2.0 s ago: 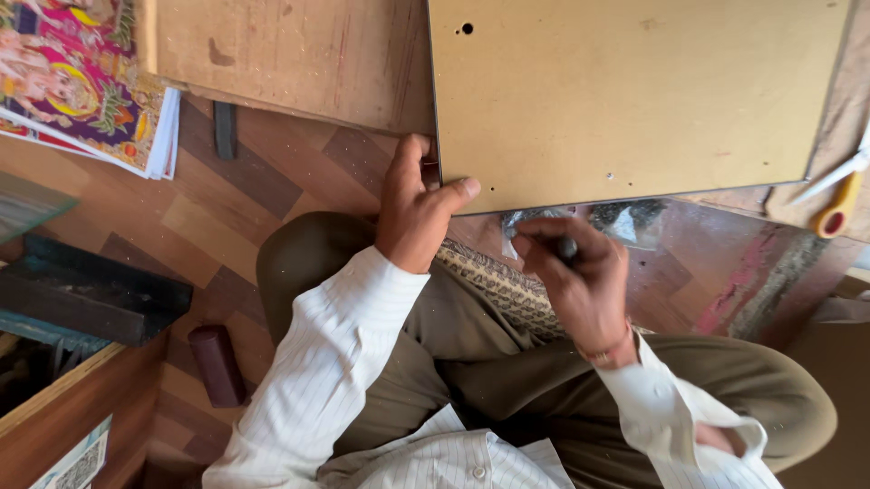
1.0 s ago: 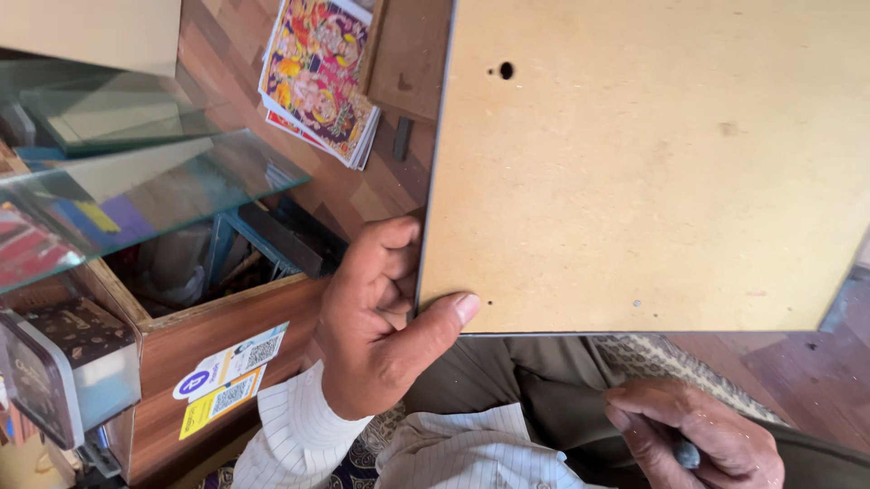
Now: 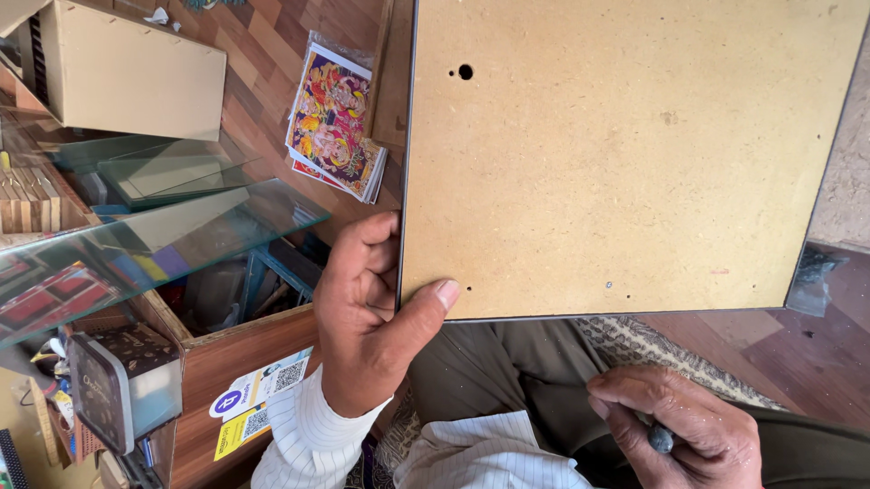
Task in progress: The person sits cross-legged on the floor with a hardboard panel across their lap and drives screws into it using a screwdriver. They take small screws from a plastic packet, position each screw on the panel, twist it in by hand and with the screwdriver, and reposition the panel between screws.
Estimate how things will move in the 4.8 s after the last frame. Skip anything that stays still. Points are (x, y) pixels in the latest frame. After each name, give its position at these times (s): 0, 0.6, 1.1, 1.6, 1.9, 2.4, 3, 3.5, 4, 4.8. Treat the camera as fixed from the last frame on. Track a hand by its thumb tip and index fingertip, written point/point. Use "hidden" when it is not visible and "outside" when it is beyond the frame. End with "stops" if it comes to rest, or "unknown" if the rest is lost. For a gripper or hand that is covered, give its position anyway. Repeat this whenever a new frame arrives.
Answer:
tan hardboard panel: (623, 143) (636, 157) (656, 162) (607, 154) (604, 123) (671, 104) (603, 108) (600, 119) stops
black-handled screwdriver: (658, 436) (728, 350) (753, 357) (739, 345) (734, 323) (655, 292) (557, 217) (577, 207) stops
left hand: (443, 290)/(414, 217) (453, 326)/(412, 259) (461, 313)/(422, 239) (434, 275)/(406, 215) (452, 248)/(438, 210) (546, 205)/(532, 181) (535, 198)/(521, 178) stops
right hand: (604, 407)/(602, 390) (667, 334)/(670, 317) (684, 337)/(687, 318) (671, 322)/(672, 309) (676, 299)/(680, 287) (610, 276)/(610, 265) (546, 212)/(533, 200) (550, 203)/(552, 195) stops

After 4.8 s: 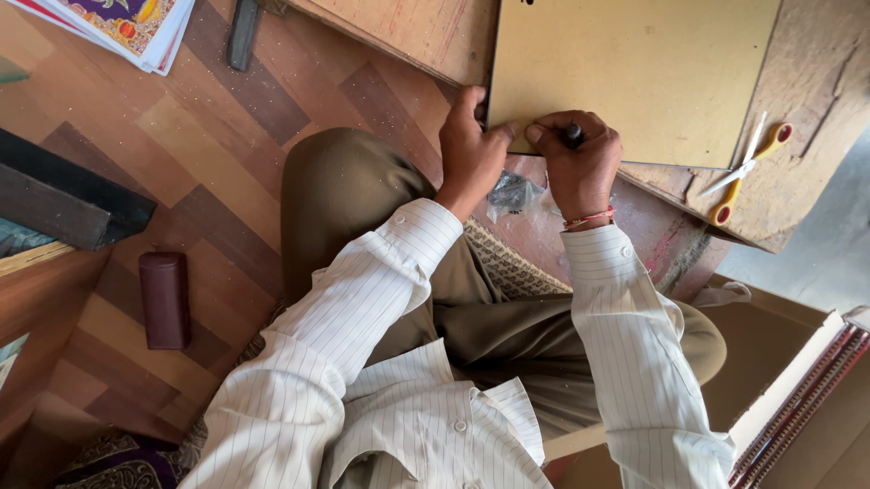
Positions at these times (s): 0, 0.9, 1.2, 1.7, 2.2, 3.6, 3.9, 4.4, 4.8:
tan hardboard panel: (628, 54) (629, 59) (628, 64) (636, 61) (662, 102) stops
black-handled screwdriver: (572, 133) (575, 118) (571, 117) (583, 123) (614, 138) (593, 134) (599, 142) (595, 143) (600, 149)
left hand: (513, 121)/(494, 93) (514, 116)/(495, 87) (512, 117)/(495, 87) (517, 124)/(497, 95) (572, 137)/(580, 105) (568, 140)/(566, 127) (567, 142)/(567, 129) (563, 141)/(565, 130) (564, 142)/(553, 132)
right hand: (535, 129)/(540, 125) (535, 126)/(537, 122) (536, 126)/(540, 125) (560, 133)/(559, 116) (604, 132)/(652, 104) (585, 126)/(623, 114) (603, 131)/(623, 118) (602, 141)/(617, 111) (607, 149)/(625, 122)

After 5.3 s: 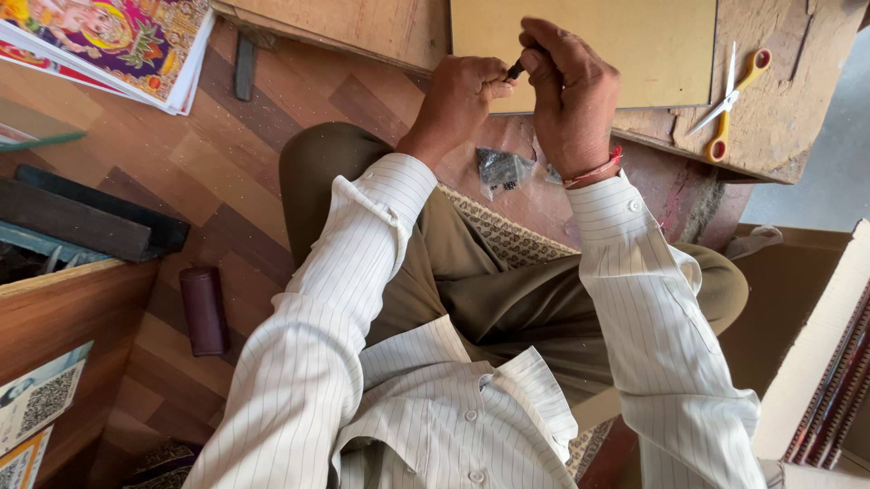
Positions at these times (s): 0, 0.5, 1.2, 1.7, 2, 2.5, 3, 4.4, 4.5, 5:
tan hardboard panel: (583, 27) (583, 27) (583, 27) (583, 27) (583, 27) (583, 27) (583, 27) outside outside (456, 34)
black-handled screwdriver: (521, 65) (525, 62) (521, 62) (525, 63) (521, 67) (528, 69) (524, 68) (632, 136) (612, 132) (548, 174)
left hand: (512, 86)/(507, 83) (511, 85)/(511, 78) (513, 87)/(506, 82) (512, 86)/(508, 77) (513, 84)/(507, 80) (514, 89)/(511, 79) (512, 85)/(512, 78) (363, 25)/(339, 6) (352, 6)/outside (529, 117)/(519, 133)
right hand: (534, 53)/(538, 26) (530, 55)/(540, 39) (533, 59)/(533, 30) (527, 55)/(536, 26) (531, 58)/(526, 30) (530, 58)/(536, 32) (535, 61)/(529, 40) (613, 135)/(615, 121) (587, 130)/(594, 110) (536, 174)/(537, 173)

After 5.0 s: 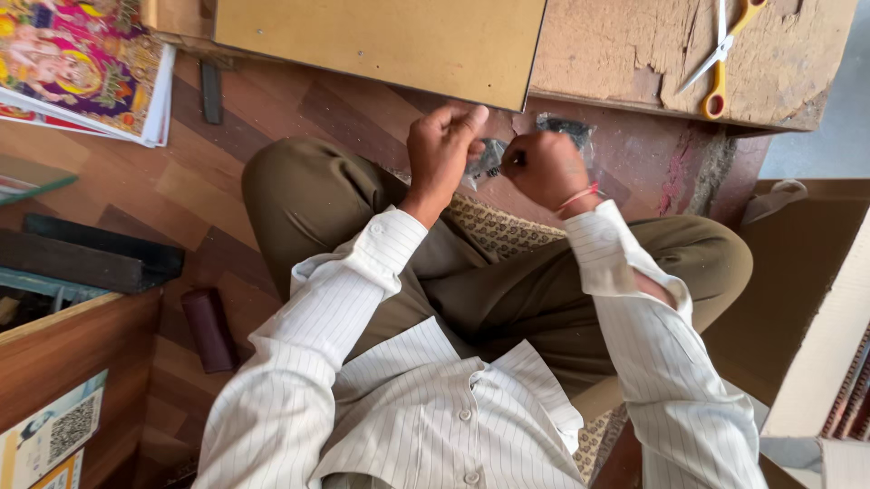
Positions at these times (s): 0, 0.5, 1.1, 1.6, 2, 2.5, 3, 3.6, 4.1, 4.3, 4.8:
tan hardboard panel: (381, 30) (371, 5) outside outside outside outside outside outside outside outside outside
black-handled screwdriver: (518, 159) (502, 160) (484, 162) (533, 134) (573, 87) (549, 104) (551, 104) (549, 106) (549, 106) (554, 104) (556, 94)
left hand: (479, 104)/(476, 121) (473, 73)/(476, 91) (473, 80)/(476, 102) (492, 103)/(499, 89) (484, 51)/(492, 47) (495, 54)/(504, 52) (493, 49)/(499, 42) (504, 52)/(503, 49) (507, 54)/(505, 52) (506, 57)/(502, 55) (503, 47)/(505, 43)
right hand: (504, 160)/(507, 159) (486, 174)/(484, 168) (478, 160)/(476, 155) (509, 103)/(502, 117) (535, 65)/(541, 70) (520, 77)/(525, 78) (522, 78)/(525, 78) (521, 79)/(524, 80) (522, 80)/(525, 80) (522, 79)/(525, 78) (525, 68)/(531, 65)

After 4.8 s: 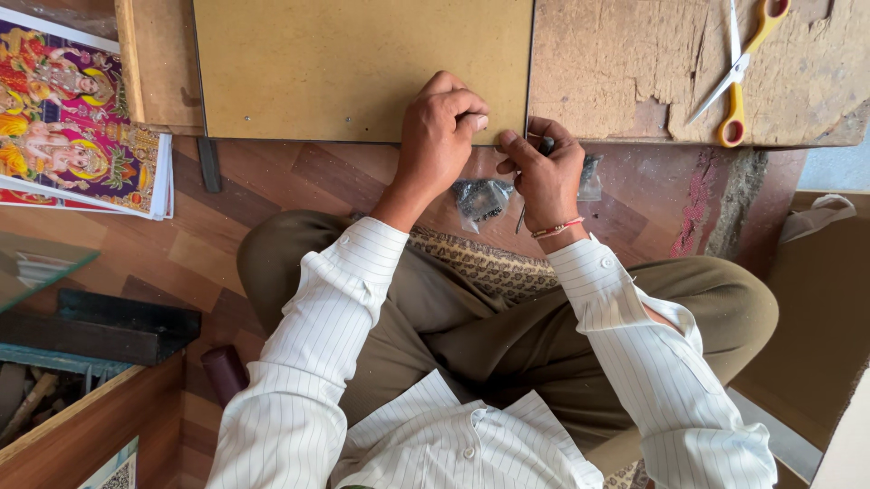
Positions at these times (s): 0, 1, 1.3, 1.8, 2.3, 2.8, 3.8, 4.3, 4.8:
tan hardboard panel: (363, 52) (363, 47) (360, 69) stops
black-handled screwdriver: (542, 155) (542, 156) (609, 153) (516, 139) (529, 123) (506, 149) (503, 148) (504, 134) (487, 115)
left hand: (479, 116)/(480, 113) (482, 118)/(479, 118) (479, 112)/(478, 112) (497, 130)/(503, 123) (470, 116)/(469, 118) (467, 123)/(465, 121) (473, 120)/(465, 124) (470, 119)/(472, 120) (483, 130)/(487, 120)
right hand: (505, 133)/(514, 125) (515, 134)/(521, 128) (612, 138)/(631, 94) (507, 129)/(506, 96) (535, 132)/(552, 83) (513, 151)/(528, 122) (508, 150)/(518, 129) (497, 129)/(516, 118) (472, 119)/(488, 92)

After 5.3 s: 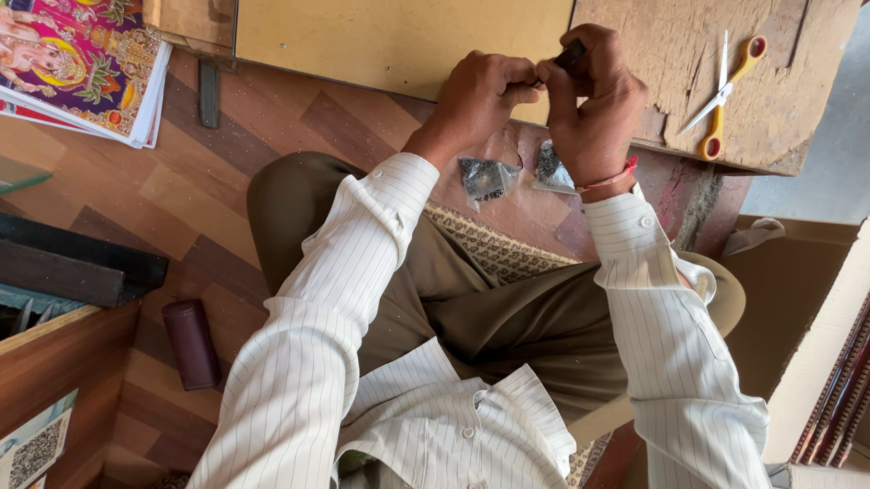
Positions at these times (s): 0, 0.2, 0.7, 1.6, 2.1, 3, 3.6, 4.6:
black-handled screwdriver: (560, 62) (567, 61) (569, 71) (556, 81) (556, 79) (555, 75) stops
right hand: (550, 61)/(568, 40) (545, 55)/(577, 41) (572, 66)/(585, 48) (570, 73)/(580, 39) (566, 69)/(571, 47) (562, 69)/(567, 54) (558, 63)/(566, 47) (575, 62)/(568, 35)

